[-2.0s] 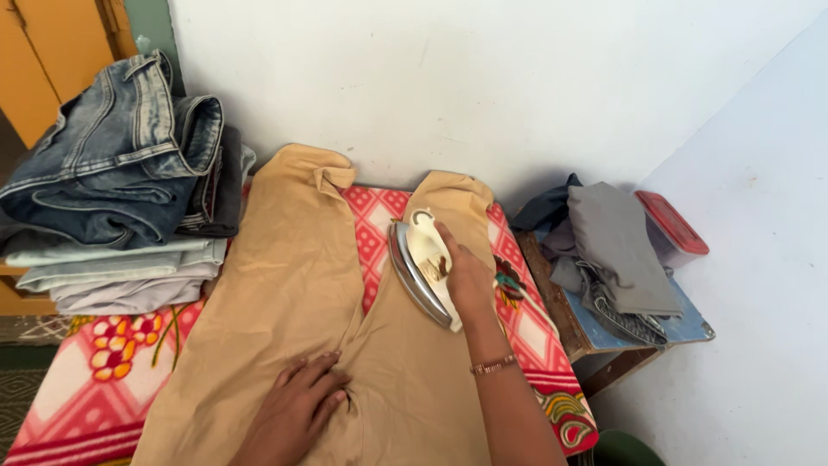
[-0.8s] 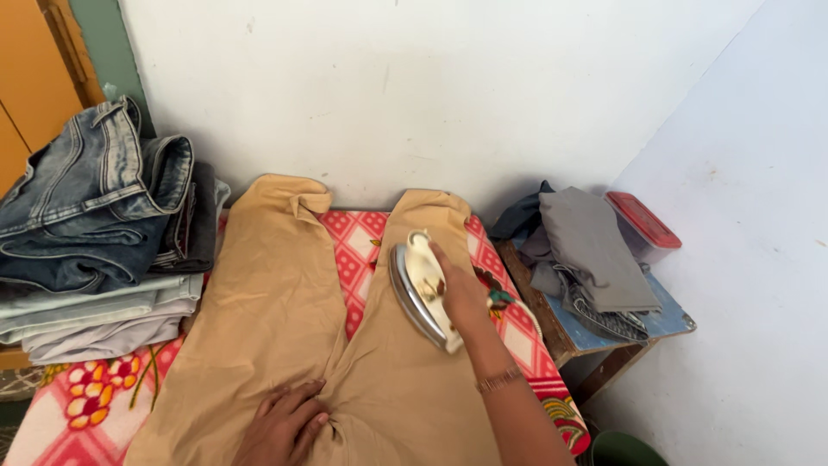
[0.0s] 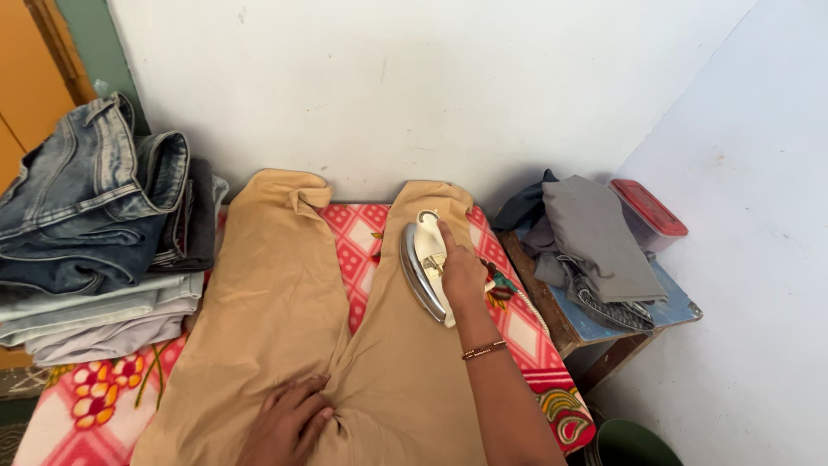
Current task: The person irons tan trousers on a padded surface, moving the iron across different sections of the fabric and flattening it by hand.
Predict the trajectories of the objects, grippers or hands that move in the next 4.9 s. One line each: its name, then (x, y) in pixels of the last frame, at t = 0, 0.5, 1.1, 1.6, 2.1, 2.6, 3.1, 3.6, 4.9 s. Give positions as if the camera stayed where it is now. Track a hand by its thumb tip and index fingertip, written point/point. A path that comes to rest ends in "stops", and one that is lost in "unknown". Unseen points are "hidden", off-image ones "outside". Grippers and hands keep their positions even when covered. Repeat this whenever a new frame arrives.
cream and chrome electric iron: (428, 267) (455, 348) (441, 329) (425, 342) (415, 331) (420, 310) (424, 312) (436, 301) (413, 240)
right hand: (452, 265)/(442, 220) (487, 350)/(470, 298) (466, 321)/(447, 287) (468, 334)/(435, 300) (447, 324)/(422, 290) (459, 307)/(439, 273) (456, 302)/(436, 279) (470, 301)/(458, 269) (440, 235)/(431, 211)

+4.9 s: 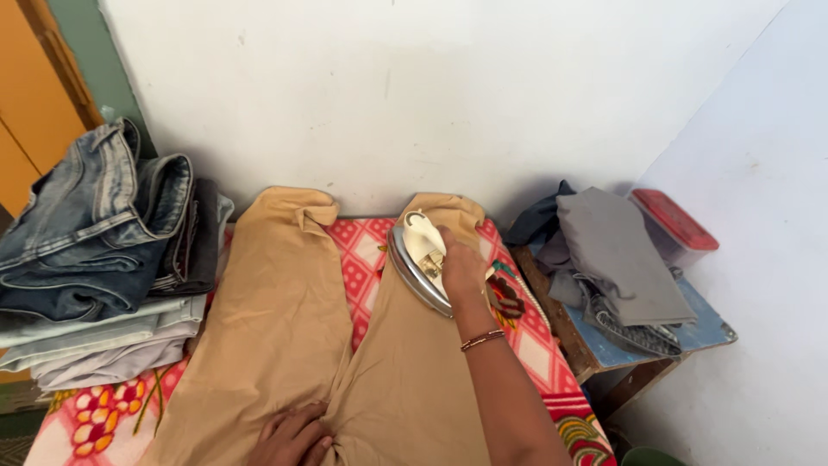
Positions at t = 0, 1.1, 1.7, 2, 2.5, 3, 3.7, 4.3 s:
cream and chrome electric iron: (422, 260) (462, 283) (433, 354) (304, 350) (267, 329) (273, 315) (309, 289) (313, 279)
left hand: (327, 442)/(325, 428) (324, 452)/(322, 431) outside/(364, 426) outside/(335, 439) outside/(216, 458) (224, 394)/(210, 355) (310, 291)/(311, 235) (317, 277)/(309, 223)
right hand: (451, 254)/(441, 228) (488, 277)/(484, 250) (457, 341)/(445, 304) (329, 331)/(318, 289) (306, 307)/(287, 287) (270, 319)/(292, 287) (365, 410)/(355, 393) (375, 398)/(365, 398)

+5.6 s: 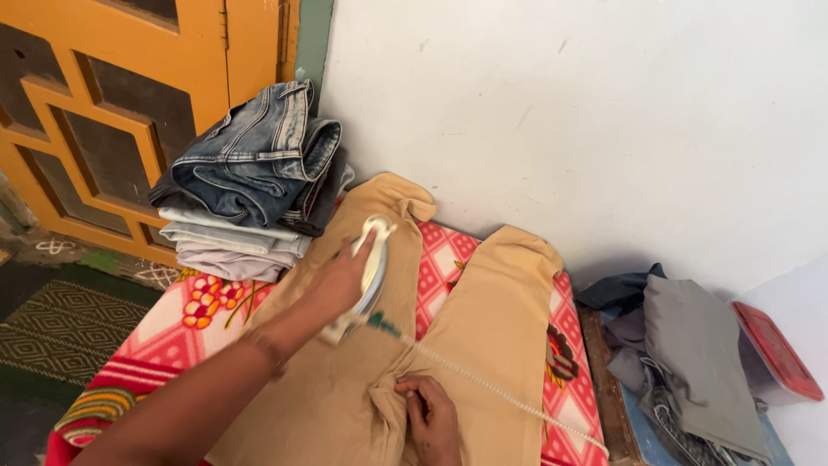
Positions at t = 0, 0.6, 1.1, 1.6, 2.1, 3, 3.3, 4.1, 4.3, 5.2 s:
cream and chrome electric iron: (361, 276) (358, 239) (352, 319) (406, 269) (360, 329) (340, 313) (355, 264) (335, 308) (350, 278) (390, 306)
left hand: (347, 281)/(370, 228) (356, 240)/(367, 192) (335, 313)/(362, 266) (406, 265)/(421, 224) (349, 331)/(371, 276) (327, 313)/(349, 264) (347, 259)/(361, 220) (326, 304)/(341, 257) (346, 270)/(358, 231) (390, 303)/(400, 258)

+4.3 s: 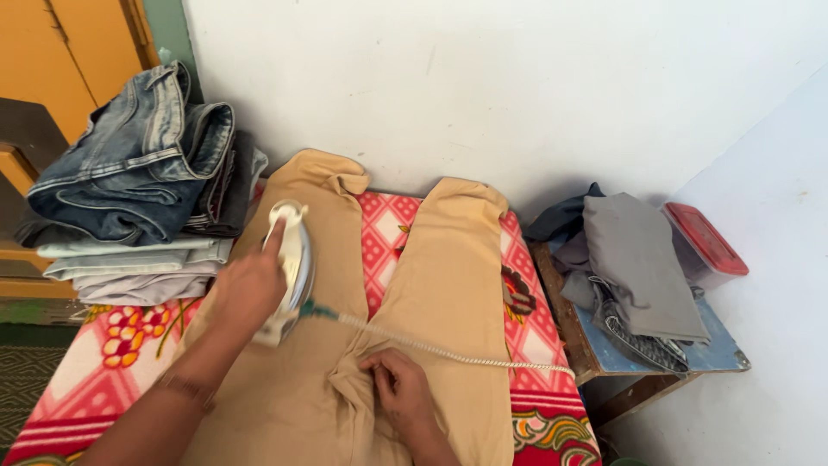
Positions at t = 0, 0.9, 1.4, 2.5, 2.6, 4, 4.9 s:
cream and chrome electric iron: (283, 269) (333, 288) (331, 270) (291, 282) (270, 315) (335, 242) (346, 257)
left hand: (276, 262)/(278, 217) (333, 284)/(331, 234) (331, 265)/(329, 215) (294, 274)/(290, 223) (273, 308)/(266, 253) (330, 236)/(334, 194) (345, 250)/(346, 207)

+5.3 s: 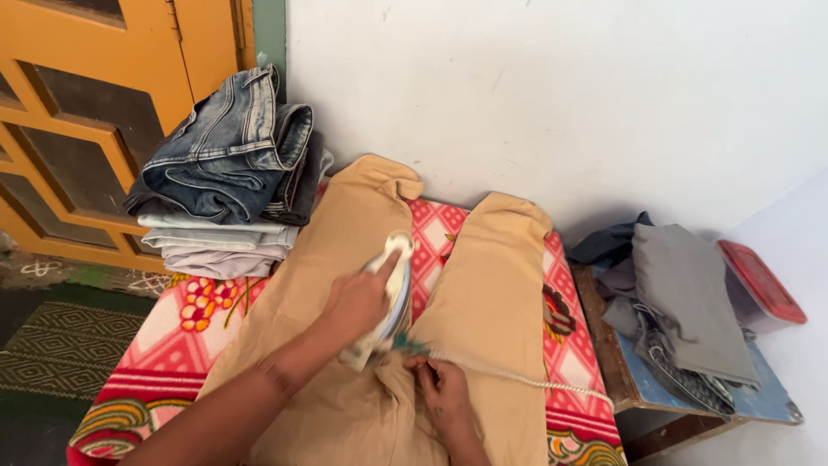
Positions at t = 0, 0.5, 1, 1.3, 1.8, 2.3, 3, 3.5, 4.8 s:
cream and chrome electric iron: (383, 299) (395, 286) (372, 313) (362, 288) (359, 255) (347, 254) (341, 294) (366, 237) (371, 299)
left hand: (381, 294)/(395, 250) (393, 282)/(407, 239) (359, 306)/(383, 260) (356, 284)/(369, 240) (356, 250)/(367, 208) (346, 248)/(350, 206) (338, 286)/(348, 238) (368, 229)/(373, 189) (365, 295)/(382, 246)
right hand: (420, 368)/(412, 365) (419, 360)/(412, 359) (419, 367)/(411, 367) (417, 364)/(408, 363) (422, 363)/(413, 361) (418, 362)/(410, 361) (492, 375)/(507, 349) (577, 447)/(590, 438) (457, 366)/(461, 342)

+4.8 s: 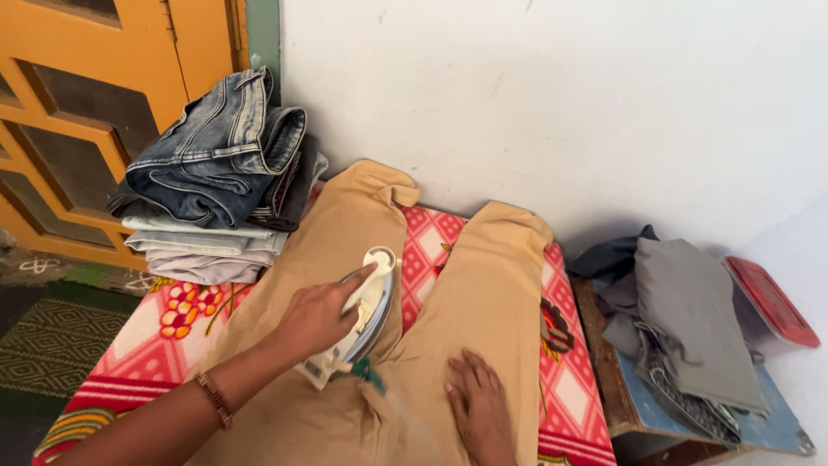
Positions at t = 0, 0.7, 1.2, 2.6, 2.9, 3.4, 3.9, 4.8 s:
cream and chrome electric iron: (358, 316) (381, 281) (357, 286) (340, 274) (315, 311) (330, 245) (345, 317) (366, 330)
left hand: (353, 311)/(372, 260) (384, 274)/(400, 232) (358, 277)/(370, 236) (342, 266)/(352, 224) (313, 301)/(323, 251) (333, 236)/(335, 196) (342, 315)/(359, 263) (365, 324)/(379, 275)

